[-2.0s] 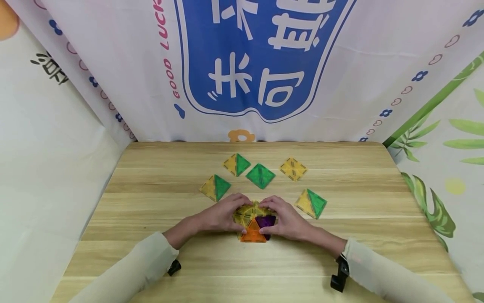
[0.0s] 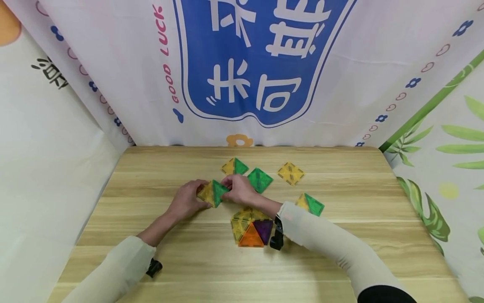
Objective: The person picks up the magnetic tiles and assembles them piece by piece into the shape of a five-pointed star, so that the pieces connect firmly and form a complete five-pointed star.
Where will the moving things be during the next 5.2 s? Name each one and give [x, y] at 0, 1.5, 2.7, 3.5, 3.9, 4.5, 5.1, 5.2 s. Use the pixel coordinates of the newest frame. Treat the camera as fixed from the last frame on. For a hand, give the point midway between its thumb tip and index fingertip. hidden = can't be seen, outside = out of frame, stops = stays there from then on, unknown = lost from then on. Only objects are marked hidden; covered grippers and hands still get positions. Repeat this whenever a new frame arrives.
yellow-green magnetic tile pair: [213, 194] [236, 200] [240, 205] [239, 209] [231, 219] stops
left hand: [203, 193] [222, 203] [225, 203] [234, 209] [226, 217] [220, 180] [219, 168] [219, 168]
right hand: [214, 190] [235, 196] [243, 200] [252, 221] [249, 217] [242, 178] [234, 169] [233, 169]

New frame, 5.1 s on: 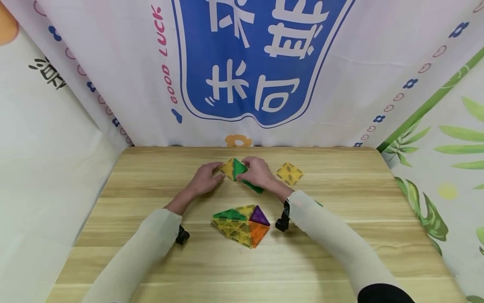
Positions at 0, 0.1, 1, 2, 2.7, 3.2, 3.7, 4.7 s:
yellow-green magnetic tile pair: [229, 221] [229, 221] [229, 221] [229, 221] [229, 221] [229, 221] [228, 222] [241, 234]
yellow-green magnetic tile pair: [234, 169] [233, 169] [231, 171] [239, 192] [244, 199] [243, 204] [243, 204] [231, 215]
left hand: [217, 168] [218, 169] [217, 171] [226, 191] [230, 200] [229, 205] [235, 194] [225, 212]
right hand: [232, 169] [231, 170] [227, 173] [240, 189] [244, 199] [243, 201] [243, 224] [249, 216]

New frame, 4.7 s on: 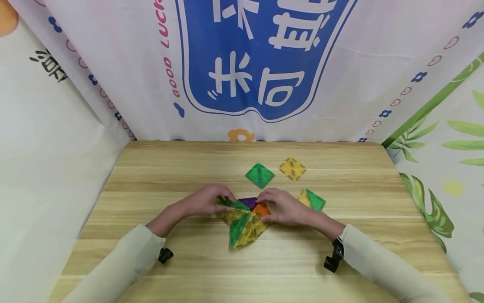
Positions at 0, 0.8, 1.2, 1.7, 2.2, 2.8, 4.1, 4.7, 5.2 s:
green magnetic tile pair: [259, 176] [259, 175] [259, 176] [259, 176] [257, 180] [249, 185] [246, 197] stops
left hand: [228, 208] [237, 176] [241, 172] [243, 174] [244, 177] [235, 180] [232, 191] [242, 183] [239, 189]
right hand: [252, 211] [260, 177] [258, 176] [256, 177] [253, 178] [248, 182] [248, 189] [246, 207] [243, 210]

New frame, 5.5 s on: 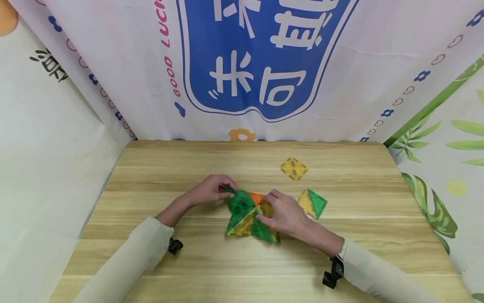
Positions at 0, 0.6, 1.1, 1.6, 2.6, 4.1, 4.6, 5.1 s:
yellow-green magnetic tile pair: [268, 228] [272, 217] stops
yellow magnetic tile pair: [293, 168] [293, 168] [292, 169] [291, 168] [278, 169] [252, 182] [250, 187] [249, 188]
left hand: [229, 195] [233, 194] [253, 170] [261, 167] [264, 164] [238, 177] [236, 183] [235, 188]
right hand: [252, 208] [260, 199] [288, 169] [287, 168] [273, 169] [250, 178] [248, 182] [248, 184]

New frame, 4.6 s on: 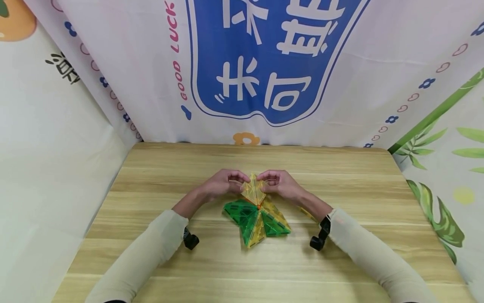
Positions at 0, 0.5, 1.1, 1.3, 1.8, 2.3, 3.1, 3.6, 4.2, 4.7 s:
pentagonal magnetic tile base (yellow, orange, purple): [258, 212] [258, 212] [258, 212] [259, 214] [259, 214] [254, 206] [249, 199] stops
yellow-green magnetic tile pair: [275, 220] [275, 220] [275, 220] [276, 224] [275, 221] [270, 199] [262, 191] stops
yellow-green magnetic tile pair: [253, 229] [253, 229] [253, 229] [253, 230] [256, 230] [266, 218] [261, 216] stops
yellow magnetic tile pair: [254, 189] [253, 191] [253, 193] [254, 195] [252, 197] [238, 196] [234, 193] stops
left hand: [240, 186] [239, 190] [239, 184] [247, 181] [249, 194] [235, 194] [261, 182] [289, 196] [293, 204] [296, 205]
right hand: [252, 185] [251, 187] [257, 193] [262, 209] [267, 218] [264, 197] [286, 188] [311, 199] [313, 209] [310, 210]

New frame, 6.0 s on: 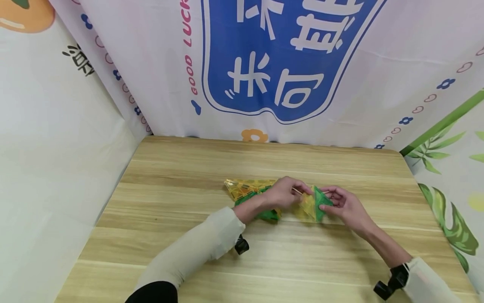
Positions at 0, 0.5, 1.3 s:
yellow-green magnetic tile pair: [314, 205] [290, 185] [265, 172]
left hand: [300, 197] [275, 179] [250, 164]
right hand: [312, 199] [289, 182] [263, 169]

